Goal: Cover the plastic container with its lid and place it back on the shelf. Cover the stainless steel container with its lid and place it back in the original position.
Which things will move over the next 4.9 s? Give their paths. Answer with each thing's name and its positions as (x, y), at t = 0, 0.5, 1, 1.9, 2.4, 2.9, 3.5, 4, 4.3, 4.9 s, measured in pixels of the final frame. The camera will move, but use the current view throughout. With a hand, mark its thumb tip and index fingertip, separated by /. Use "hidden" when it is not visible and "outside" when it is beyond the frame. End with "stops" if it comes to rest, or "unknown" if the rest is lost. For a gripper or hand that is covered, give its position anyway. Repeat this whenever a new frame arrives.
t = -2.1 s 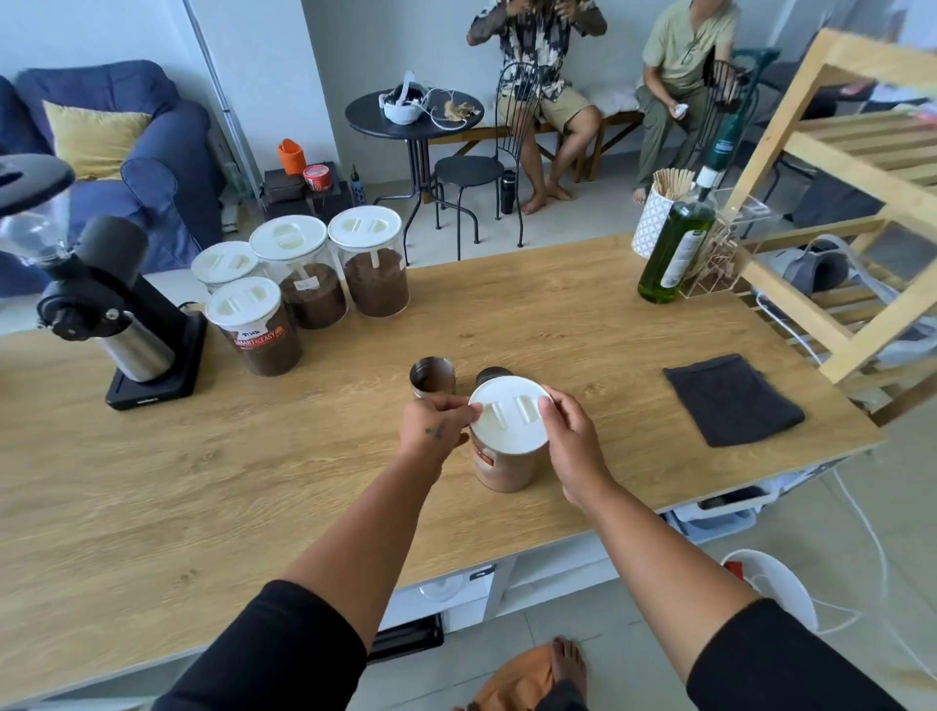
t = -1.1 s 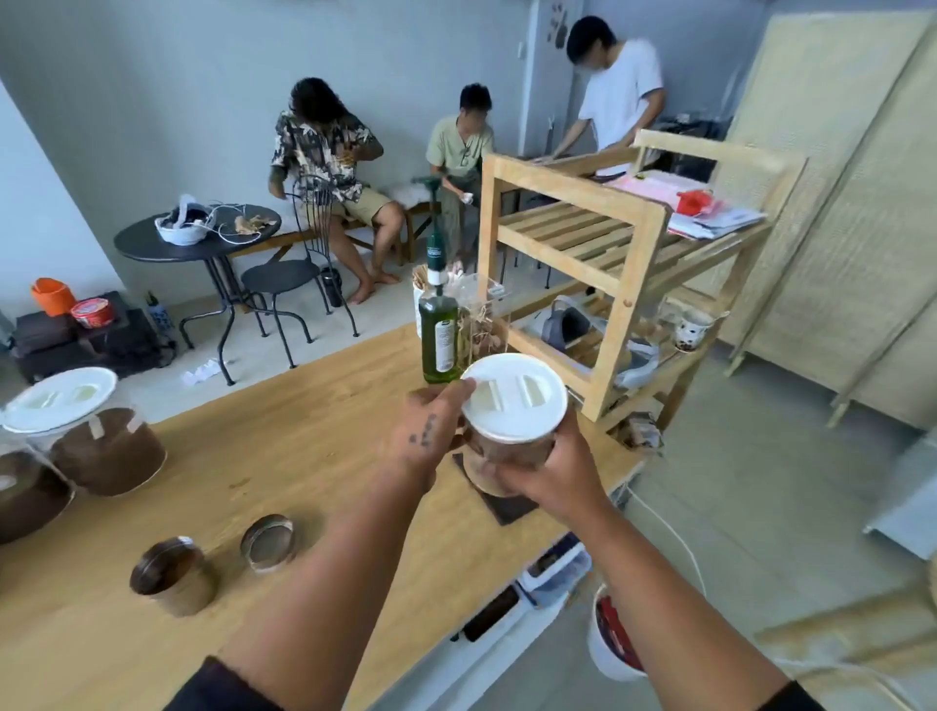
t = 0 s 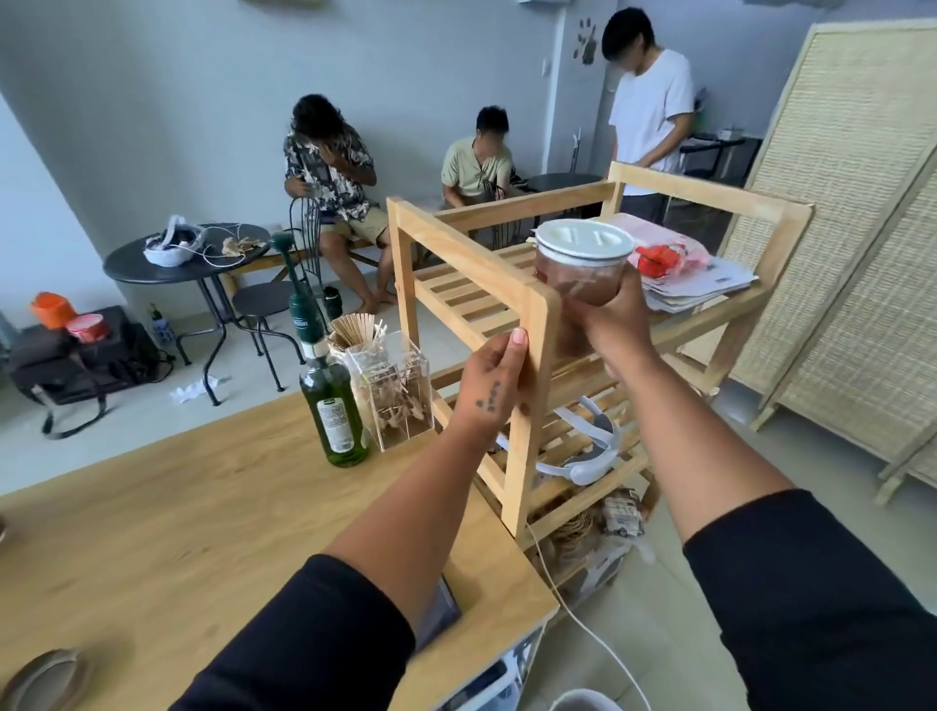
clear plastic container with white lid: (577, 284) (547, 282) (532, 290) hidden hidden hidden hidden hidden hidden hidden
round steel lid with plastic cap: (44, 685) (44, 685) (44, 685) (44, 685) (42, 690) (1, 677) outside outside outside outside
left hand: (527, 327)/(542, 354) (523, 339)/(541, 349) (414, 402)/(416, 391) outside outside outside outside outside outside outside
right hand: (545, 287)/(601, 256) (524, 307)/(555, 258) (626, 272)/(617, 249) (36, 592)/(19, 585) outside/(48, 632) outside/(7, 628) outside outside outside outside

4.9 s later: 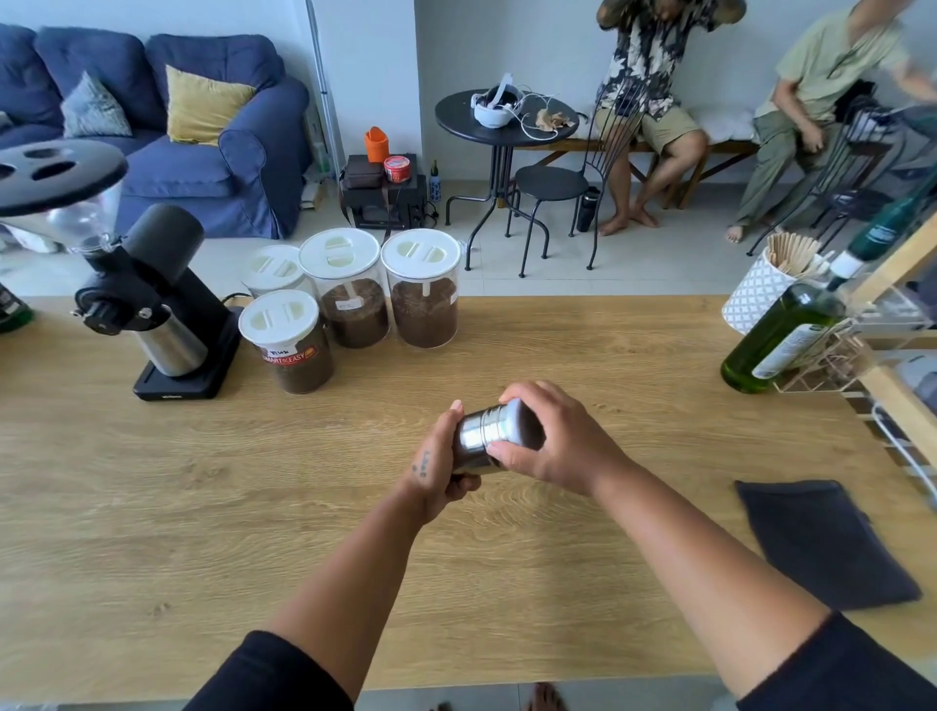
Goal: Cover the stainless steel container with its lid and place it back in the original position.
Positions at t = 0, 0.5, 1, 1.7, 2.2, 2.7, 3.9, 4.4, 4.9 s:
stainless steel container: (482, 440) (496, 426) (476, 411) (459, 402) (477, 417) (454, 408) (377, 363) (361, 359) (359, 362)
round steel lid with plastic cap: (520, 425) (530, 422) (510, 392) (489, 382) (511, 408) (460, 378) (370, 345) (354, 341) (354, 341)
left hand: (462, 399)/(485, 440) (476, 385)/(497, 421) (489, 446)/(467, 400) (447, 381)/(472, 404) (496, 446)/(469, 394) (479, 439)/(452, 392) (394, 442)/(354, 409) (393, 442)/(349, 411) (386, 441)/(365, 429)
right hand: (491, 444)/(499, 401) (512, 411)/(525, 400) (490, 370)/(499, 379) (469, 385)/(480, 363) (479, 356)/(486, 397) (466, 402)/(461, 368) (354, 375)/(383, 339) (340, 370)/(368, 335) (457, 388)/(461, 378)

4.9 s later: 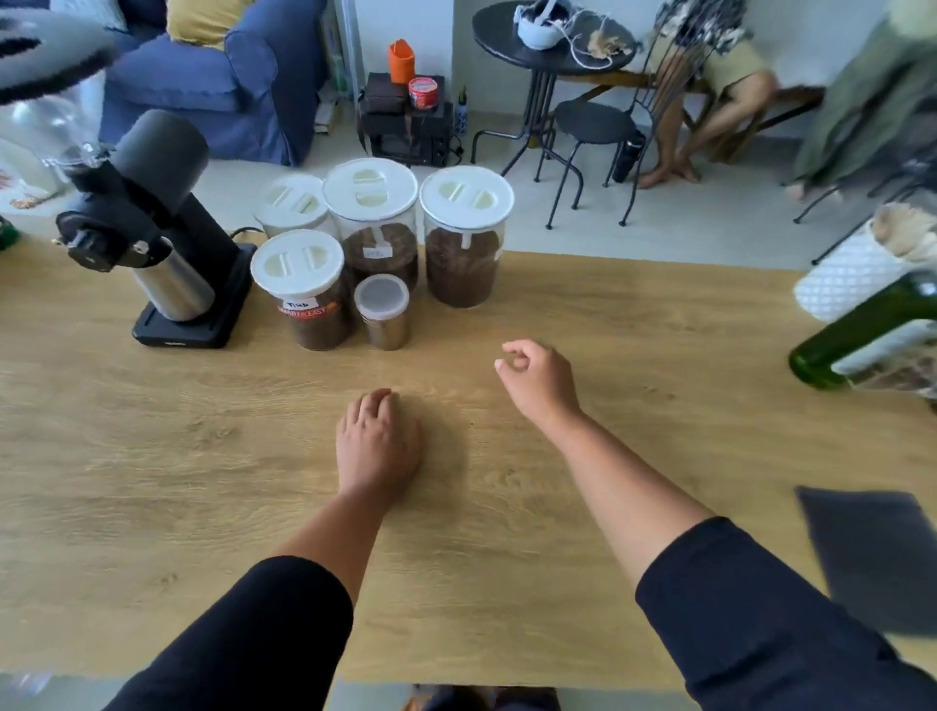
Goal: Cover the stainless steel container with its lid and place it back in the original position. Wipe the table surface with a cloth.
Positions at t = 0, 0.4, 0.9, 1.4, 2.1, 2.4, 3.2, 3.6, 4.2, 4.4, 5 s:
dark grey cloth: (873, 557) (873, 557) (873, 557) (888, 552) (671, 554) (657, 571) (619, 489) (543, 392) (569, 608) (640, 498) (689, 530)
left hand: (415, 413)/(391, 396) (634, 451)/(629, 438) (830, 571)/(798, 552) (811, 545)/(819, 563) (636, 569)/(611, 529) (558, 548)/(534, 512) (433, 461)/(399, 417) (423, 460)/(399, 416) (423, 488)/(405, 448) (461, 490)/(443, 446) (500, 451)/(466, 409)
right hand: (500, 361)/(504, 349) (787, 484)/(778, 476) (919, 573)/outside (900, 518)/(913, 514) (704, 558)/(702, 519) (690, 561)/(703, 528) (585, 457)/(628, 433) (511, 381)/(507, 354) (534, 617)/(508, 574) (606, 488)/(617, 473) (665, 530)/(655, 488)

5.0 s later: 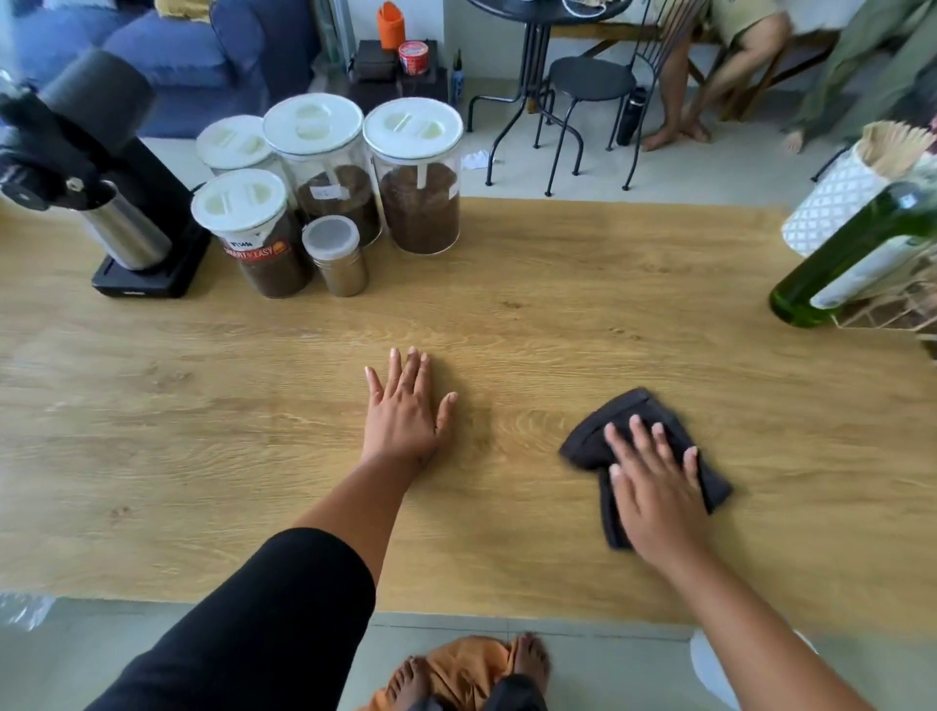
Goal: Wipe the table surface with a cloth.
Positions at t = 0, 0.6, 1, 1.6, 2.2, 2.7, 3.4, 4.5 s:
dark grey cloth: (643, 465) (515, 388) (581, 269) (497, 334) (471, 458) (466, 505) (639, 446) (712, 268)
left hand: (449, 390)/(419, 351) (414, 332)/(387, 307) (416, 335)/(389, 304) (244, 412)/(238, 403) (289, 466)/(255, 423) (300, 468)/(270, 420) (478, 438)/(449, 388) (476, 316)/(455, 286)
right hand: (617, 464)/(612, 426) (498, 404)/(477, 379) (550, 267)/(554, 246) (469, 336)/(459, 314) (448, 470)/(437, 437) (429, 506)/(441, 461) (597, 442)/(606, 407) (684, 259)/(695, 243)

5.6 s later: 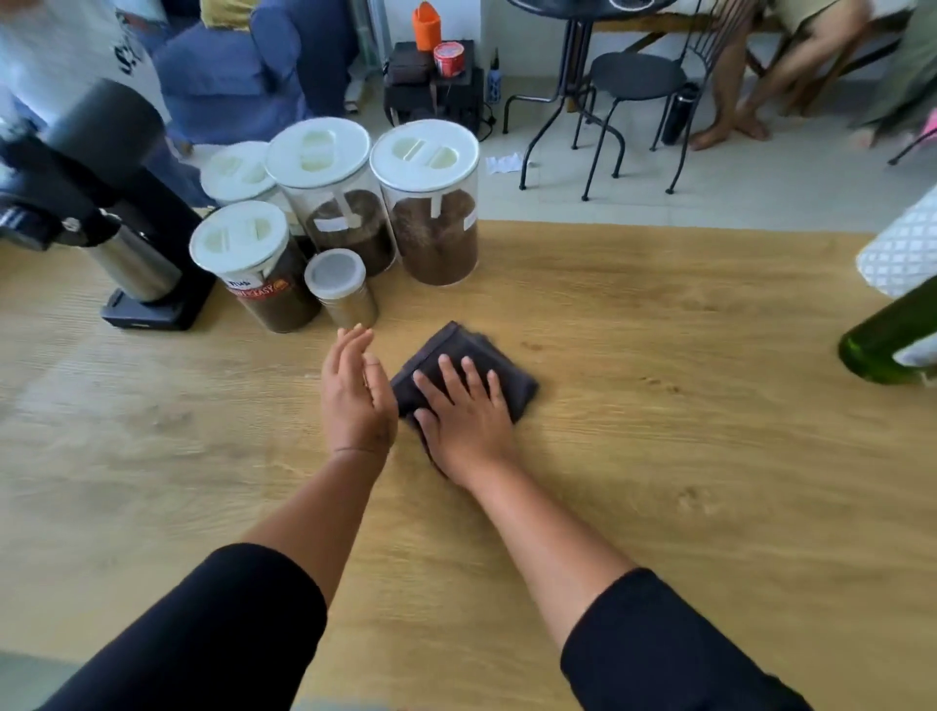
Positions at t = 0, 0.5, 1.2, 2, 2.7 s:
dark grey cloth: (461, 391) (529, 529) (508, 603) (859, 598) (894, 643)
left hand: (367, 357)/(374, 340) (405, 467)/(406, 448) (474, 614)/(429, 613) (775, 533)/(766, 532) (766, 576)/(725, 507)
right hand: (422, 405)/(425, 370) (481, 558)/(495, 496) (504, 658)/(558, 636) outside (900, 603)/(884, 559)

